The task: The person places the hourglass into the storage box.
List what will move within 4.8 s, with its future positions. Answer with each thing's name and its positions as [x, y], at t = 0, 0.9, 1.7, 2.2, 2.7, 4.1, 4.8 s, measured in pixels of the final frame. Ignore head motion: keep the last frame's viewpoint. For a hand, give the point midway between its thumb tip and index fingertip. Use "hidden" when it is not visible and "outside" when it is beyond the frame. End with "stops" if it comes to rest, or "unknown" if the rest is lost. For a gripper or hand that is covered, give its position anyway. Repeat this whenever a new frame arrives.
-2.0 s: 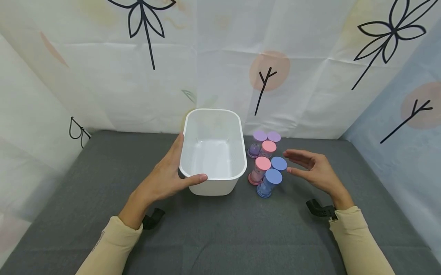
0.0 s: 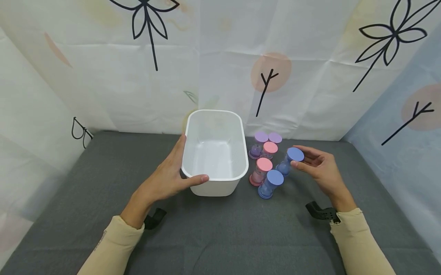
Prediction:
blue hourglass: [289, 162] [295, 144] [237, 113] [208, 114] [205, 123] [204, 137] [203, 137]
right hand: [292, 157] [301, 135] [237, 99] [203, 100] [199, 110] [201, 130] [201, 130]

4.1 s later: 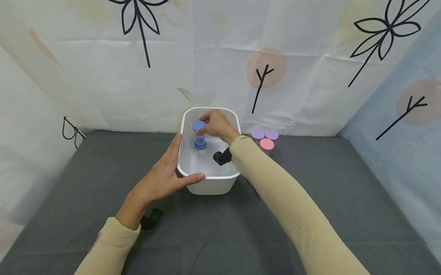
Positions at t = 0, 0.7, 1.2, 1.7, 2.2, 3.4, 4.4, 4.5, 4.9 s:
right hand: [196, 128] [196, 128] [195, 123] [200, 114] [209, 108] [266, 155] [268, 177] stops

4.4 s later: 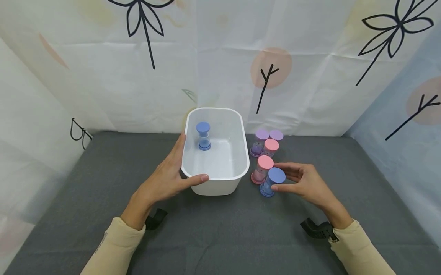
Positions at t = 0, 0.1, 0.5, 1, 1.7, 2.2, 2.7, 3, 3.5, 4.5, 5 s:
blue hourglass: [272, 183] [272, 183] [272, 183] [283, 179] [291, 173] [294, 163] [260, 137] [235, 126] [206, 126] [206, 139] [206, 140]
right hand: [272, 178] [272, 179] [272, 180] [282, 174] [293, 166] [294, 153] [259, 126] [231, 114] [197, 114] [194, 130] [195, 131]

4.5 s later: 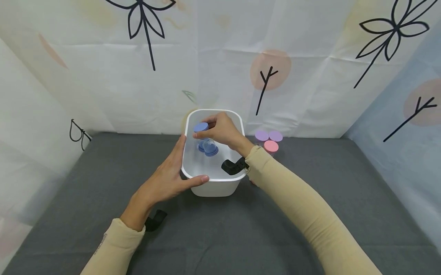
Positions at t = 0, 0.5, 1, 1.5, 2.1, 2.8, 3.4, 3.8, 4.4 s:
blue hourglass: [206, 140] [206, 140] [208, 144] [207, 148] [204, 151] stops
right hand: [194, 131] [195, 132] [196, 137] [197, 141] [199, 142] [195, 145] [195, 137] [199, 125] [250, 137]

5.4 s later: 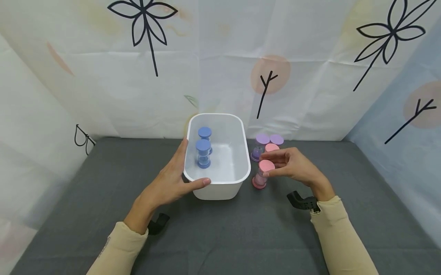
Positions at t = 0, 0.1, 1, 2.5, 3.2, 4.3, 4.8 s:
pink hourglass: [263, 174] [263, 174] [264, 171] [281, 151] [234, 140] [207, 157] [209, 163]
right hand: [263, 166] [263, 167] [264, 168] [283, 139] [228, 128] [191, 151] [194, 157]

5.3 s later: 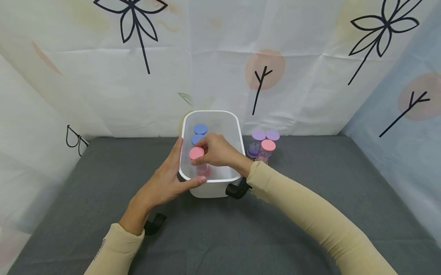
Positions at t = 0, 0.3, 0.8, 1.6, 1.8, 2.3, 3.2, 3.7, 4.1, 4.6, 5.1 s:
pink hourglass: [265, 153] [265, 153] [265, 153] [265, 153] [265, 153] [265, 153] [267, 153] [269, 151] [282, 137] [282, 134] [258, 146]
right hand: [191, 159] [193, 158] [194, 154] [230, 140] [250, 136] [271, 135] [266, 149] [266, 146] [276, 128] [276, 123] [249, 138]

